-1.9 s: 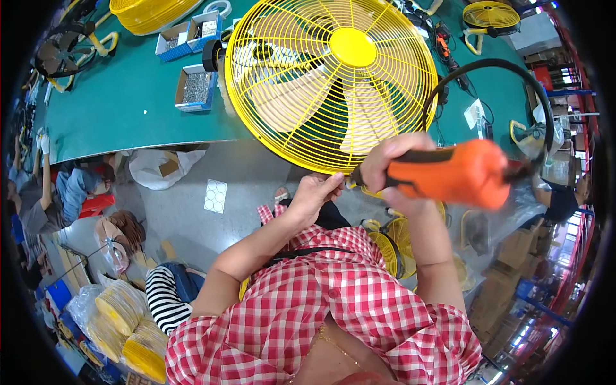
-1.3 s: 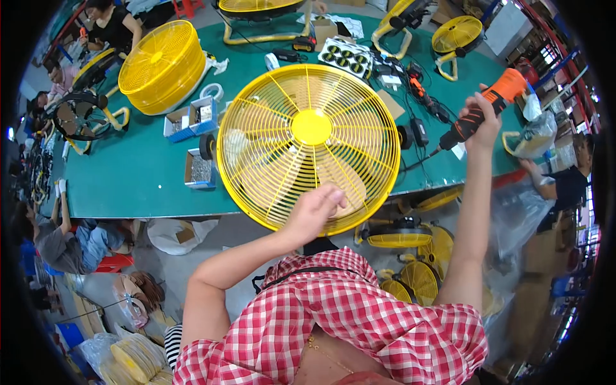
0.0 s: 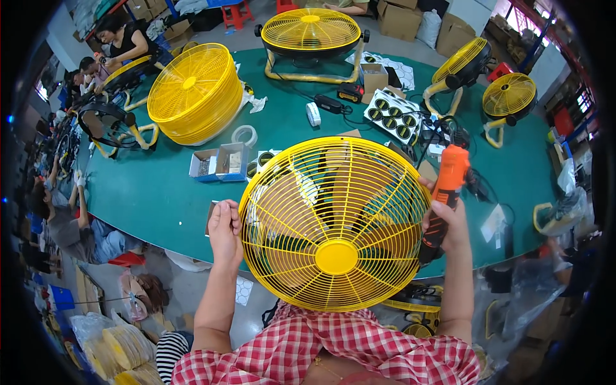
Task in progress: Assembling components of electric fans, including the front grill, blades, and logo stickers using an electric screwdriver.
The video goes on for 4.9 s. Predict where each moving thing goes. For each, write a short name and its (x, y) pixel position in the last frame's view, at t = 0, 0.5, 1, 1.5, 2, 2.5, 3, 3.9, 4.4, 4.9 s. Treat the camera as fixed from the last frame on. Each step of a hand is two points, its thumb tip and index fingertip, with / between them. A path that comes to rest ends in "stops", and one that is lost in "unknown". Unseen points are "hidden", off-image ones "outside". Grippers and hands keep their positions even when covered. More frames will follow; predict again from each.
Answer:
orange and black electric screwdriver: (443, 200) (474, 192) (454, 238) (444, 231) (451, 217) (430, 174) (407, 172) (432, 121) (406, 130) (355, 119)
yellow electric fan with grill: (335, 229) (336, 228) (336, 228) (336, 228) (336, 228) (336, 228) (335, 226) (331, 241) stops
left hand: (224, 201)/(234, 206) (239, 200)/(245, 192) (311, 204)/(320, 204) (314, 206)/(321, 210) (339, 169)/(344, 167) (342, 144)/(354, 140) (337, 177)/(350, 134) (316, 115)/(326, 123) (240, 148)/(251, 146) (236, 173)/(243, 176)
right hand: (436, 204)/(431, 187) (467, 194)/(472, 170) (479, 276)/(513, 168) (465, 274)/(506, 187) (455, 249)/(500, 178) (393, 174)/(439, 132) (367, 180)/(410, 133) (440, 108)/(443, 90) (417, 111)/(412, 114) (362, 100)/(356, 75)

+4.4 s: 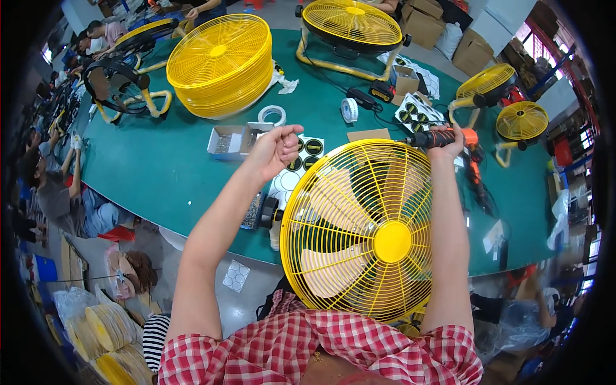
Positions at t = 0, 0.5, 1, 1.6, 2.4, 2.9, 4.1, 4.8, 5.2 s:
orange and black electric screwdriver: (444, 139) (441, 126) (410, 131) (417, 130) (412, 126) (416, 115) (387, 121) (368, 111) (378, 123)
left hand: (291, 128)/(303, 128) (290, 154)/(296, 158) (303, 180)/(310, 171) (304, 168)/(311, 165) (308, 177)/(318, 173) (324, 157)/(328, 152) (327, 159)/(333, 155) (318, 160)/(321, 158) (283, 160)/(291, 160)
right hand: (457, 124)/(451, 125) (455, 113)/(446, 88) (415, 135)/(411, 75) (436, 133)/(428, 75) (430, 136)/(418, 73) (403, 108)/(409, 75) (345, 126)/(364, 96) (330, 128)/(341, 100) (364, 118)/(362, 117)

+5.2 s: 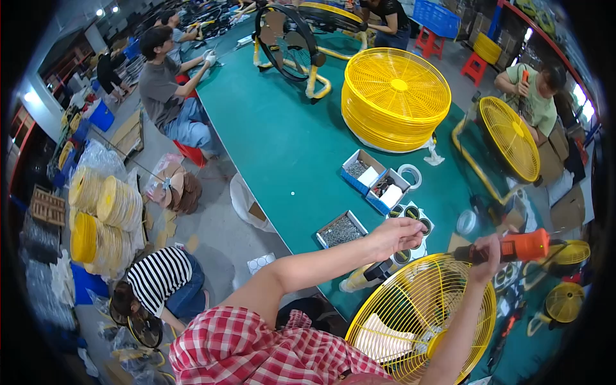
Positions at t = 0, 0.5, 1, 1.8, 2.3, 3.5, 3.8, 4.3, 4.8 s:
orange and black electric screwdriver: (502, 249) (505, 255) (501, 281) (460, 275) (466, 271) (485, 272) (474, 266) (453, 278) (454, 279)
left hand: (421, 226)/(424, 229) (394, 258)/(400, 255) (391, 281)/(399, 276) (377, 284)/(385, 273) (379, 285)/(388, 274) (381, 284)/(387, 284) (377, 282)/(387, 275) (365, 281)/(374, 270) (343, 281)/(353, 287)
right hand: (497, 239)/(496, 236) (505, 251)/(516, 217) (495, 288)/(515, 237) (414, 276)/(438, 244) (421, 275)/(444, 241) (469, 277)/(483, 234) (442, 268)/(461, 235) (405, 275)/(428, 248) (408, 281)/(432, 249)

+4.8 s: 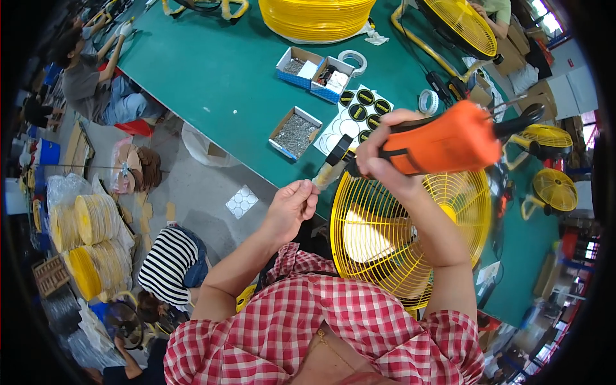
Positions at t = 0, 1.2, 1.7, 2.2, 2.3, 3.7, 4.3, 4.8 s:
orange and black electric screwdriver: (425, 148) (436, 211) (413, 213) (408, 210) (398, 207) (381, 195) (471, 327) (435, 345)
left hand: (305, 185)/(319, 189) (324, 228)/(325, 223) (326, 231)/(330, 237) (322, 230)/(330, 220) (321, 233)/(329, 221) (335, 238)/(336, 238) (360, 277)/(363, 279) (372, 293)/(375, 294)
right hand: (369, 161)/(385, 115) (408, 234)/(405, 163) (385, 235)/(380, 180) (364, 225)/(373, 179) (357, 225)/(365, 184) (343, 223)/(345, 180) (471, 338)/(498, 311) (427, 357)/(459, 337)

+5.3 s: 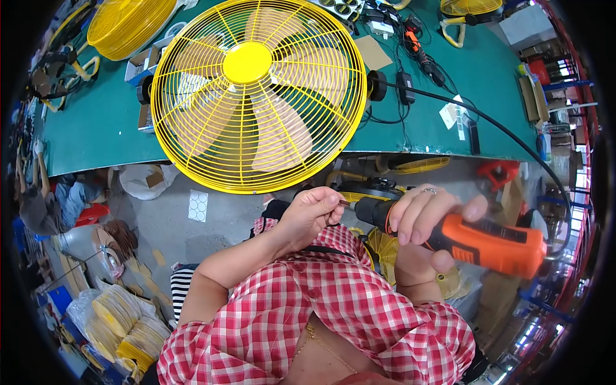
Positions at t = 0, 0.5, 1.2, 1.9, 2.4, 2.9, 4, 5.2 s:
orange and black electric screwdriver: (454, 234) (447, 178) (417, 179) (380, 153) (402, 166) (413, 176) (398, 176) (464, 236)
yellow electric fan with grill: (256, 89) (256, 89) (256, 89) (256, 89) (242, 98) (247, 97) (252, 94) (261, 88)
left hand: (333, 195)/(341, 200) (328, 182)/(343, 183) (325, 173)/(338, 169) (289, 205)/(299, 225) (306, 186)/(312, 174) (326, 174)/(333, 166) (316, 179)/(323, 171) (289, 157)/(290, 144)
right hand: (440, 266)/(472, 209) (439, 211)/(457, 141) (376, 207)/(403, 141) (329, 179)/(337, 137) (353, 176)/(373, 132) (383, 181)/(413, 136) (351, 174)/(373, 141) (478, 251)/(496, 202)

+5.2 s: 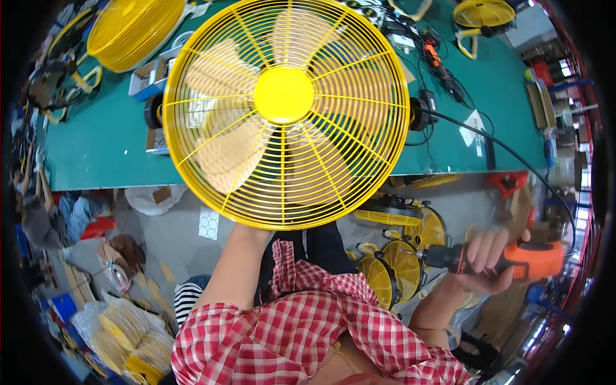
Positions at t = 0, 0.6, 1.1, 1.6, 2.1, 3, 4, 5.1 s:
orange and black electric screwdriver: (501, 260) (491, 259) (490, 243) (511, 204) (506, 70) (553, 153) (528, 149) (520, 119)
yellow electric fan with grill: (285, 108) (271, 109) (257, 117) (255, 116) (286, 102) stops
left hand: (312, 181)/(313, 167) (311, 181)/(312, 169) (286, 201)/(285, 191) (273, 209)/(272, 201) (275, 242)/(276, 238) (403, 145)/(405, 145) (394, 106)/(408, 113) (416, 33)/(423, 51)
right hand: (513, 273)/(527, 226) (499, 269)/(510, 228) (499, 257)/(509, 218) (516, 218)/(518, 173) (504, 55)/(502, 51) (562, 172)/(558, 113) (510, 140)/(528, 114) (476, 101)/(502, 77)

